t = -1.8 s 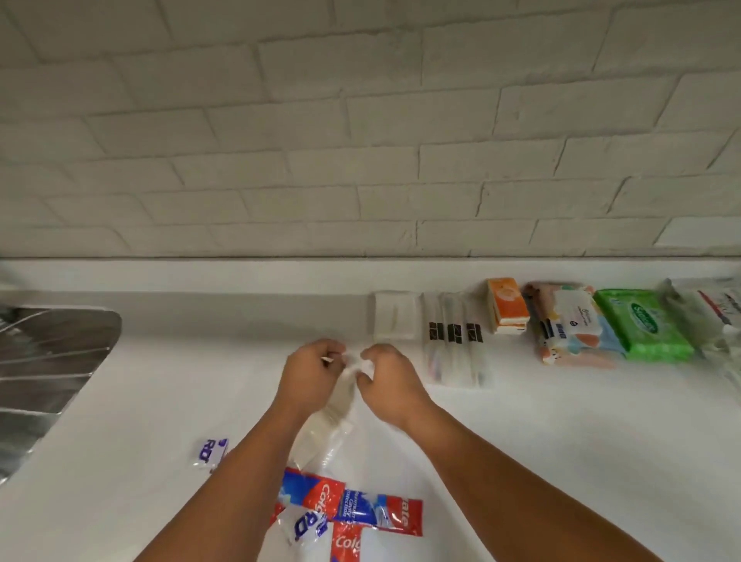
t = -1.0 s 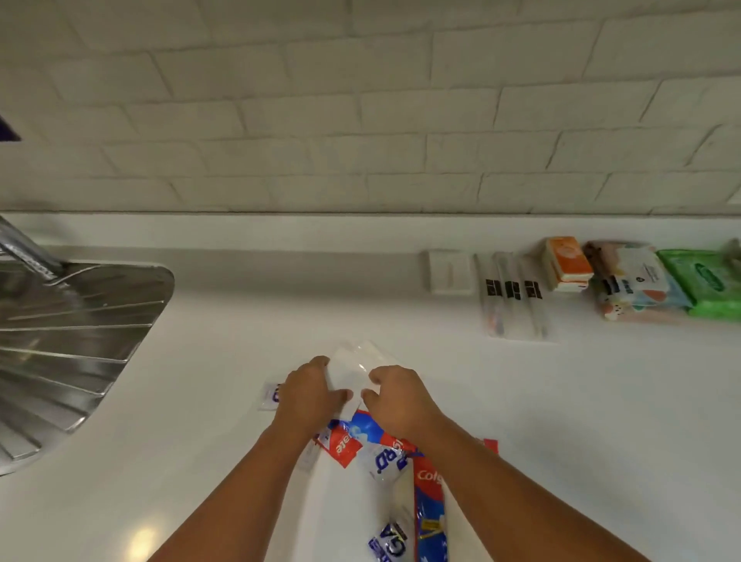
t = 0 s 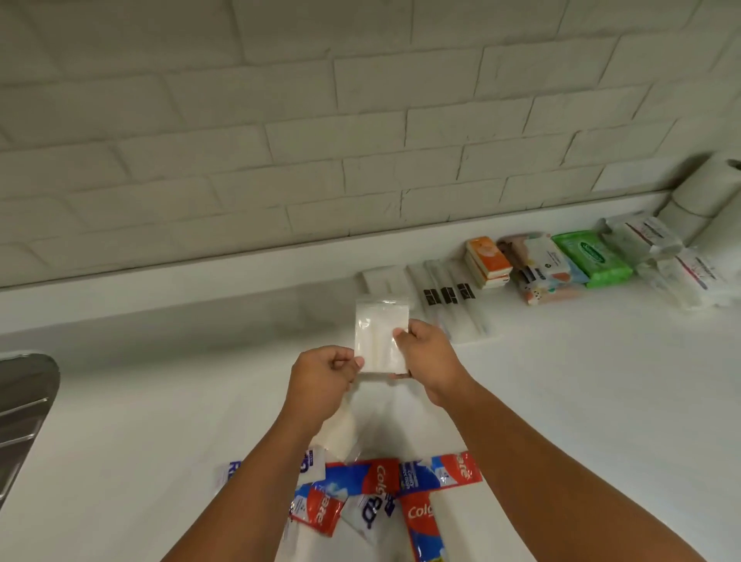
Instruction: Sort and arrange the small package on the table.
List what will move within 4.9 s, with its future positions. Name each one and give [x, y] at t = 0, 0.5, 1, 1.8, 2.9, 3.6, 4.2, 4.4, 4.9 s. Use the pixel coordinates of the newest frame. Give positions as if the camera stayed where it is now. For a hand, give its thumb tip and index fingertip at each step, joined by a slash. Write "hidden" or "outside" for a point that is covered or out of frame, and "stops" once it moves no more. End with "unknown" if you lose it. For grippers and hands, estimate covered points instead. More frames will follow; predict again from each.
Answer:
white packet in clear wrap: [381, 337] [394, 277] [391, 283] [387, 286] [387, 286] [387, 286] hidden hidden hidden
white packet in clear wrap: [338, 429] [338, 429] [338, 429] [338, 429] [337, 391] [384, 336] [384, 284] stops
left hand: [360, 357]/[358, 358] [381, 300]/[381, 316] [382, 296]/[376, 305] [351, 342]/[349, 333] [314, 392]/[315, 381] [362, 352]/[364, 350] [377, 295]/[379, 305] stops
right hand: [397, 332]/[387, 336] [418, 297]/[411, 292] [414, 296]/[412, 289] [377, 334]/[374, 317] [358, 387]/[353, 410] [411, 338]/[406, 348] [415, 296]/[401, 290] [412, 295]/[411, 284] [412, 296]/[412, 284]

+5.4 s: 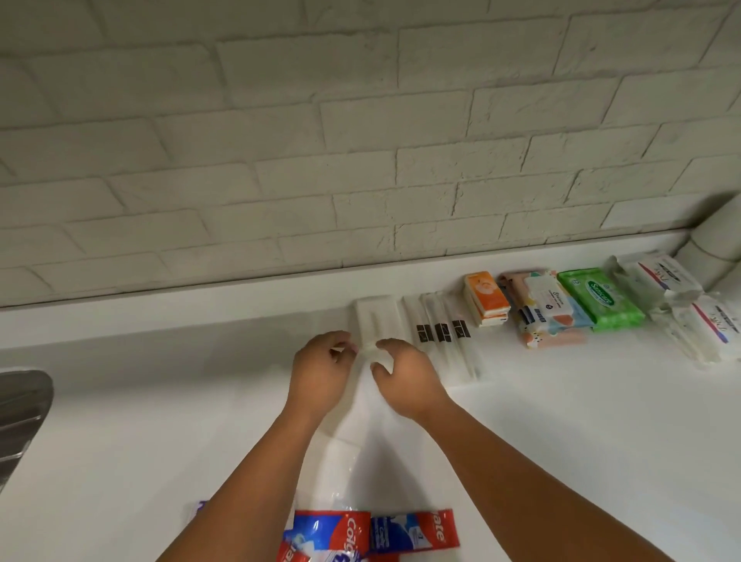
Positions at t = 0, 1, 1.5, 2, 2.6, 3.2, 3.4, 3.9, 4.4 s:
white packet in clear wrap: [332, 469] [320, 456] [326, 428] [345, 399] [370, 343] [377, 319] stops
left hand: [351, 344]/[351, 337] [310, 473]/[302, 417] [299, 427]/[298, 428] [312, 441]/[331, 431] [353, 357]/[346, 369] [369, 330]/[364, 335] [362, 320]/[357, 329] [373, 322]/[367, 322] [363, 325]/[347, 308]
right hand: [375, 361]/[378, 339] [323, 485]/[333, 430] [343, 423]/[351, 415] [363, 407]/[356, 421] [401, 350]/[392, 351] [398, 328]/[402, 326] [399, 331]/[398, 330] [393, 327]/[393, 314] [377, 331]/[383, 309]

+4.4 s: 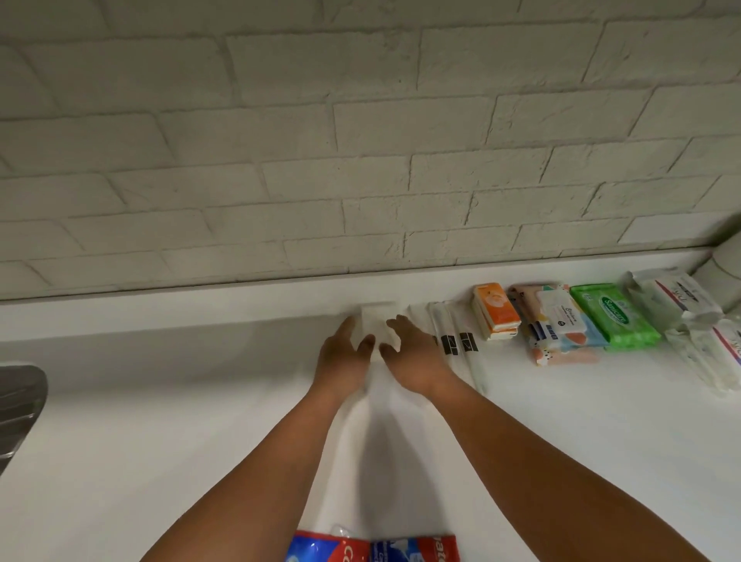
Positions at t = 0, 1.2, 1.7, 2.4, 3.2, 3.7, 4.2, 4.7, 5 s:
small Colgate toothpaste sachet: hidden outside [253, 553] [328, 380] [339, 337] stops
small Colgate toothpaste sachet: [415, 549] [415, 549] [415, 549] [415, 549] [415, 549] [415, 549] [411, 558] [406, 514] [361, 444]
left hand: [369, 335]/[352, 316] outside/[243, 519] [228, 557]/[236, 544] [321, 405]/[326, 401] [340, 352]/[337, 365] [366, 419]/[368, 411] outside/[393, 525] [387, 524]/[385, 510] [339, 464]/[343, 459]
right hand: [383, 342]/[390, 319] outside/[270, 551] [277, 552]/[272, 547] [330, 401]/[334, 383] [347, 369]/[344, 361] [387, 429]/[374, 411] outside/[411, 525] [416, 516]/[413, 508] [370, 436]/[369, 416]

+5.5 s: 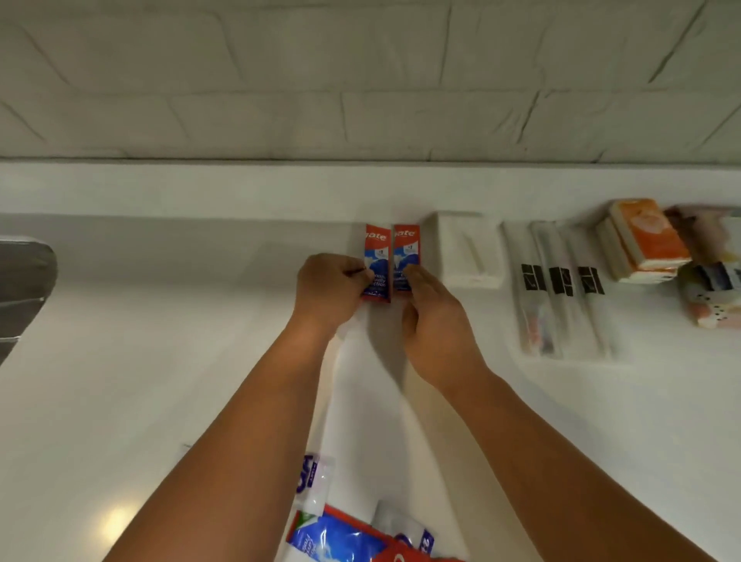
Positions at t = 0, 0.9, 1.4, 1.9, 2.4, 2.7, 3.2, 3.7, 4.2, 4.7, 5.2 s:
small Colgate toothpaste sachet: [376, 263] [380, 251] stops
large Colgate toothpaste sachet with green corner: [351, 541] [351, 541] [351, 541] outside [401, 513] [421, 426] [394, 282] [406, 248] stops
left hand: [371, 271]/[372, 267] [367, 288]/[367, 281] [348, 489]/[360, 465] outside/[363, 507] [362, 514]/[374, 494] [374, 454]/[388, 454] [370, 322]/[377, 322] [393, 270]/[397, 270] [386, 275]/[390, 250] [376, 281]/[377, 258] [367, 293]/[369, 261]
right hand: [411, 302]/[407, 272] [410, 327]/[405, 297] [378, 503]/[382, 462] outside/[372, 540] [432, 518]/[418, 512] [444, 417]/[433, 400] [447, 320]/[436, 291] [412, 307]/[392, 270] [403, 292]/[391, 267] [408, 289]/[398, 259] [411, 306]/[402, 274]

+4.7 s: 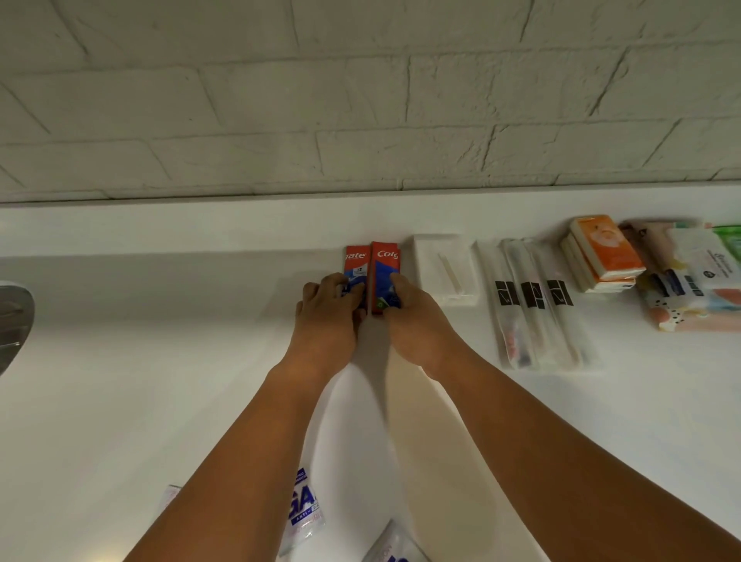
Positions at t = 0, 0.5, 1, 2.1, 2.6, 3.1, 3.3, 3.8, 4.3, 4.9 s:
small Colgate toothpaste sachet: [357, 272] [356, 278] [351, 288] [351, 288] [351, 288] hidden hidden hidden hidden hidden
large Colgate toothpaste sachet with yellow label: outside outside outside outside [419, 395] [362, 278] [358, 266] [359, 278] stops
left hand: [359, 306]/[359, 284] [351, 318]/[351, 287] [398, 462]/[408, 435] outside [403, 492]/[408, 495] [346, 323]/[357, 327] [344, 297]/[351, 301] [347, 298]/[347, 300] [347, 294]/[344, 293] [351, 292]/[345, 303]
right hand: [390, 313]/[379, 284] [393, 330]/[383, 298] [459, 458]/[431, 408] outside [429, 476]/[424, 485] [395, 325]/[375, 326] [392, 315]/[388, 293] [388, 315]/[387, 295] [381, 318]/[378, 284] [381, 327]/[376, 285]

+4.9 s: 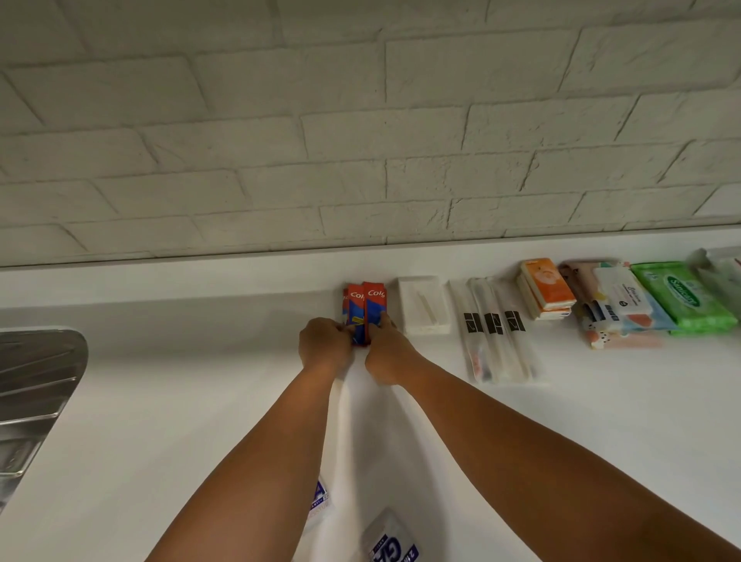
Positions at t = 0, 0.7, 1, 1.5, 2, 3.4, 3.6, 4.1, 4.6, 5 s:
clear GA shampoo sachet: [394, 543] [394, 543] [394, 543] [394, 543] [394, 543] [297, 394] [297, 344] [309, 306] [308, 302] [301, 308]
left hand: [348, 326]/[344, 335] [343, 325]/[339, 328] [347, 324]/[344, 328] [349, 351]/[348, 341] [367, 502]/[371, 481] [284, 407]/[287, 409] [287, 350]/[283, 349] [308, 306]/[301, 309] [310, 302]/[300, 307] [300, 362]/[300, 353]
right hand: [373, 354]/[368, 319] [373, 355]/[368, 316] [374, 351]/[370, 317] [366, 362]/[366, 338] [391, 524]/[398, 487] [305, 413]/[284, 419] [310, 361]/[302, 349] [323, 325]/[320, 312] [317, 323]/[313, 310] [310, 386]/[304, 367]

